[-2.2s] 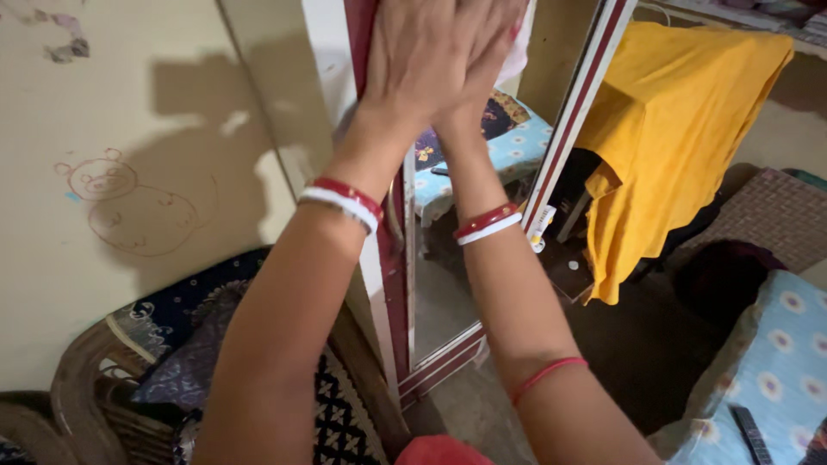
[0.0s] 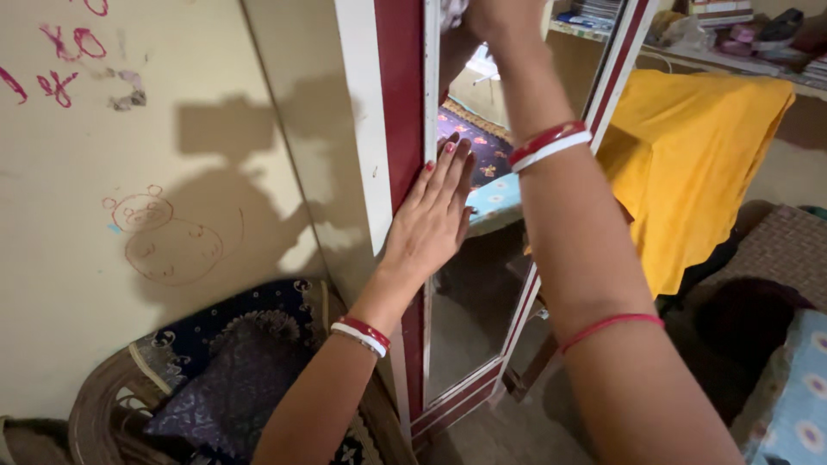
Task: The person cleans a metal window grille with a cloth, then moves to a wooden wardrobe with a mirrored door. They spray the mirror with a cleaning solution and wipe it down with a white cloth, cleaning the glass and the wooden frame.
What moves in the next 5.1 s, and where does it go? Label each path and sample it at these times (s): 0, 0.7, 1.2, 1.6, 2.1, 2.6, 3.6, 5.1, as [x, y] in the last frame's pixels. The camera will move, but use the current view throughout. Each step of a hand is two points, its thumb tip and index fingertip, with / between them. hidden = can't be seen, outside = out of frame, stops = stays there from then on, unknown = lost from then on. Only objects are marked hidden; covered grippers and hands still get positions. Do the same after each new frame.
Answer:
white cloth: hidden hidden [592, 52] [561, 140] [539, 205] [527, 265] [432, 114] [451, 300]
left hand: [468, 205]/[466, 157] [469, 206]/[467, 156] [468, 203]/[468, 153] [468, 205]/[468, 156] [468, 203]/[469, 156] [468, 202]/[469, 155] [476, 229]/[460, 178] [459, 212]/[472, 170]

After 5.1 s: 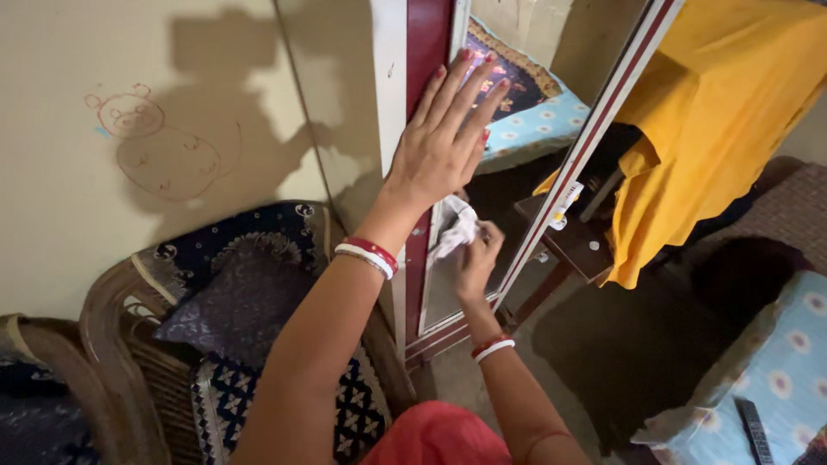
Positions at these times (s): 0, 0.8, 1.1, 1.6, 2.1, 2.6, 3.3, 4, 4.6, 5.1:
white cloth: [457, 230] [489, 82] [482, 164] [499, 207] [505, 230] [541, 193] [478, 33] [589, 50] [551, 154] [531, 200]
left hand: [481, 129]/[503, 76] [486, 187]/[484, 135] [471, 250]/[480, 215] [473, 247]/[478, 217] [476, 246]/[483, 217] [473, 241]/[483, 212] [470, 243]/[479, 214] [472, 241]/[481, 212] stops
right hand: [465, 245]/[470, 223] [458, 114]/[485, 82] [462, 173]/[484, 153] [462, 205]/[480, 192] [467, 214]/[485, 203] [550, 177]/[570, 166] [489, 14]/outside [551, 59]/[627, 22] [523, 153]/[575, 144] [502, 200]/[547, 196]

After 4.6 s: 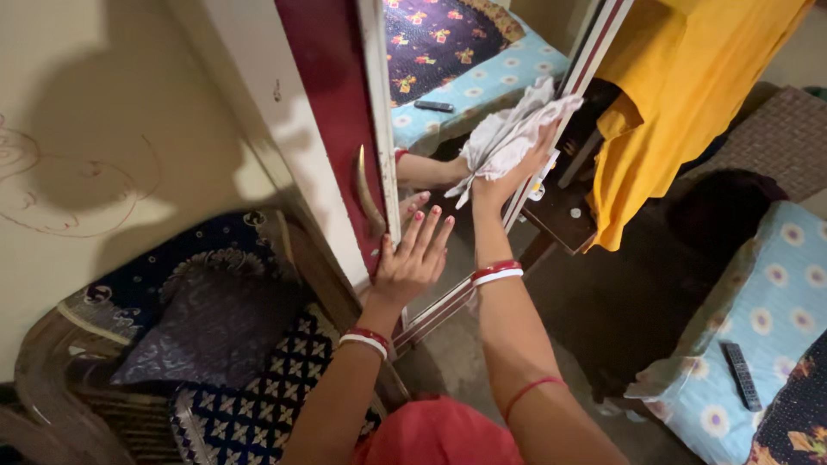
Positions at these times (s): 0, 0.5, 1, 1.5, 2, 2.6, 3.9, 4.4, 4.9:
white cloth: [523, 137] [506, 186] [493, 213] [473, 244] [447, 267] [413, 267] [479, 319] [499, 241] [435, 122]
left hand: [441, 245]/[447, 217] [441, 244]/[448, 217] [441, 248]/[450, 219] [443, 246]/[447, 215] [444, 248]/[446, 215] [400, 324]/[384, 289] [464, 331]/[463, 317] [449, 340]/[443, 313] [393, 268]/[360, 219]
right hand: [490, 139]/[551, 123] [473, 189]/[524, 181] [466, 214]/[512, 204] [464, 231]/[471, 233] [417, 259]/[412, 248] [409, 258]/[402, 256] [517, 305]/[512, 292] [524, 251]/[503, 227] [400, 160]/[439, 105]

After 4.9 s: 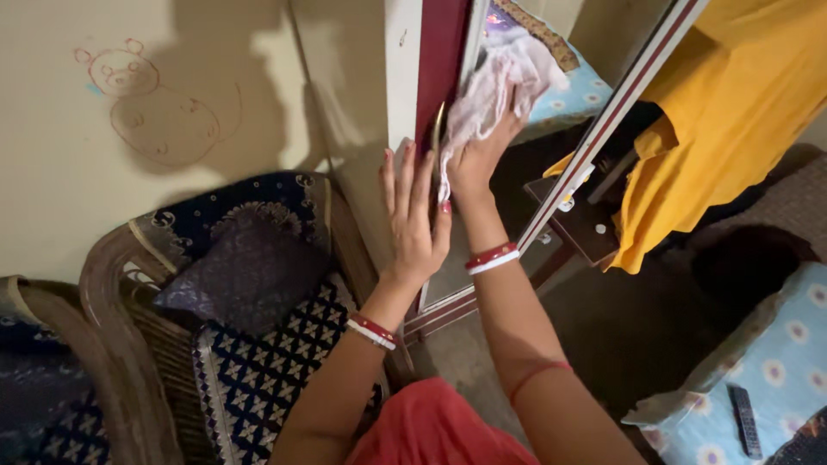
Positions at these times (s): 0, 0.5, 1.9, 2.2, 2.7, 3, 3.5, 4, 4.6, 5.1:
white cloth: [498, 93] [512, 172] [549, 230] [554, 138] [540, 46] outside outside [445, 6] [625, 30] outside
left hand: [446, 199]/[428, 153] [476, 228]/[484, 197] [475, 238]/[480, 196] [472, 236]/[476, 206] [398, 49]/outside [379, 2]/outside [341, 28]/outside [297, 11]/outside outside outside
right hand: [462, 121]/[503, 80] [483, 171]/[515, 159] [586, 218]/[563, 211] [605, 115]/[590, 103] unknown

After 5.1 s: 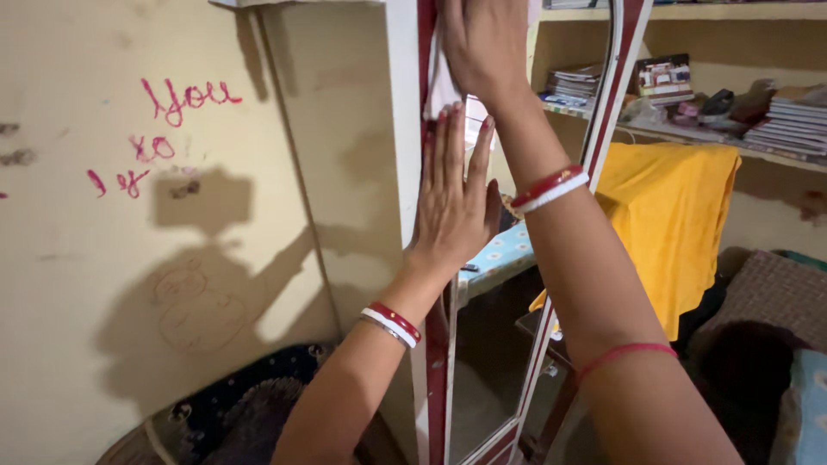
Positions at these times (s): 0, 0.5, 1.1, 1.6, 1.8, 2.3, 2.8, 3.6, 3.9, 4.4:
white cloth: [522, 108] [502, 12] [584, 21] [604, 72] [601, 99] [578, 182] [561, 231] [541, 293] [525, 213] [460, 284]
left hand: [490, 182]/[484, 119] [510, 175]/[498, 118] [506, 180]/[501, 125] [508, 179]/[499, 126] [508, 178]/[500, 127] [504, 178]/[500, 134] [499, 179]/[498, 141] [521, 186]/[501, 135] [494, 227]/[472, 162] [378, 327]/[380, 281]

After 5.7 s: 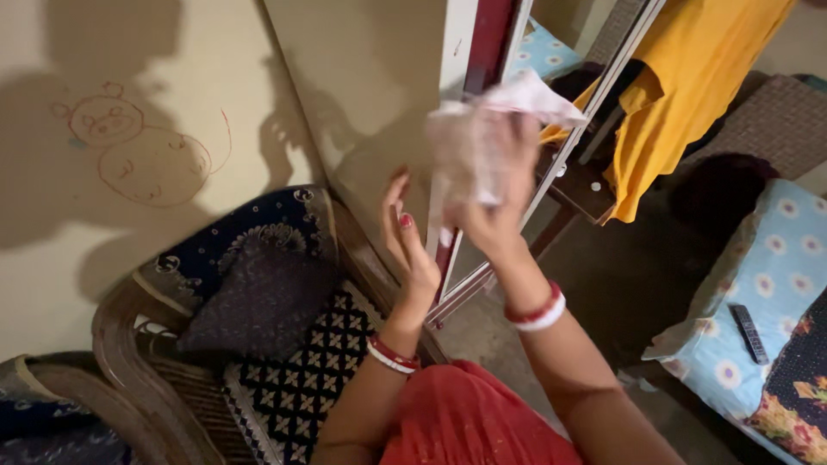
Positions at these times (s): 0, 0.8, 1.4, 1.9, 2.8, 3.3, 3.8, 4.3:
white cloth: [488, 136] [442, 230] [453, 277] [499, 303] [574, 308] [560, 355] [553, 353] [569, 351]
left hand: [403, 215]/[404, 175] [426, 248]/[410, 211] [429, 251]/[431, 229] [491, 272]/[490, 265] [526, 299]/[509, 292] [518, 322]/[515, 317] [482, 333]/[471, 307] [481, 333]/[478, 322]
right hand: [466, 168]/[505, 118] [415, 245]/[427, 222] [460, 274]/[458, 256] [522, 279]/[508, 284] [630, 284]/[630, 278] [633, 302]/[586, 332] [637, 336]/[632, 308] [657, 335]/[658, 326]

